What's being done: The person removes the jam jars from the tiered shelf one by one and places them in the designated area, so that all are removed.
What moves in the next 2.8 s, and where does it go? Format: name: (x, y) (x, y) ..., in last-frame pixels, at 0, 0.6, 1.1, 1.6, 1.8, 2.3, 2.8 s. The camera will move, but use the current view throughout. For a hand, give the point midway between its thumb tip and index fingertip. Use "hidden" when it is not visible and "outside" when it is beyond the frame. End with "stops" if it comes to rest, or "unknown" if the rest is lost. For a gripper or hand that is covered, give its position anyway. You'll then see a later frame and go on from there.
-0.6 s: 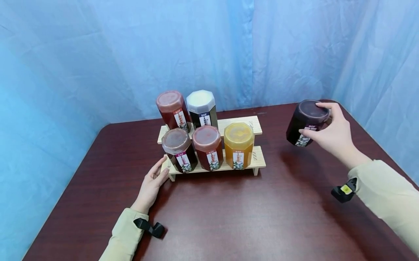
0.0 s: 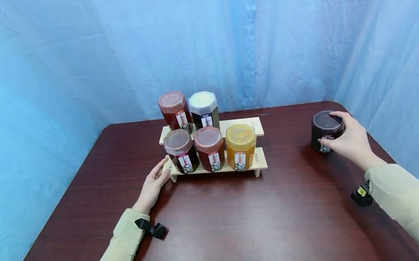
dark purple jam jar: (326, 132) (335, 130) (340, 129) stops
right hand: (327, 125) (336, 124) (344, 122) (345, 121) (345, 119) (331, 104) (272, 97)

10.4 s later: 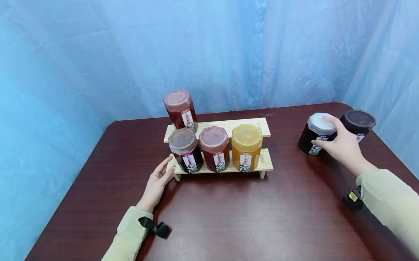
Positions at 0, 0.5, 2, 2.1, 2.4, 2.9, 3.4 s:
right hand: (320, 127) (320, 127) (318, 139) (315, 139) (299, 136) (270, 108) (221, 96)

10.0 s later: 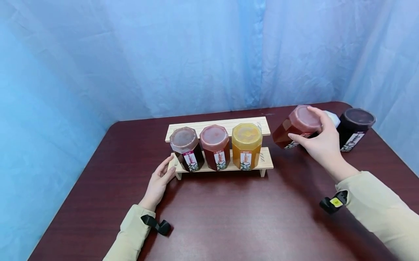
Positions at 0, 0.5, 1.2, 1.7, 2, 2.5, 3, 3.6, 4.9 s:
red jam jar: (296, 127) (289, 135) (284, 137) (284, 137) (283, 134) stops
right hand: (300, 120) (291, 128) (288, 131) (289, 132) (288, 129) (287, 126) (287, 126) (292, 128) (267, 140)

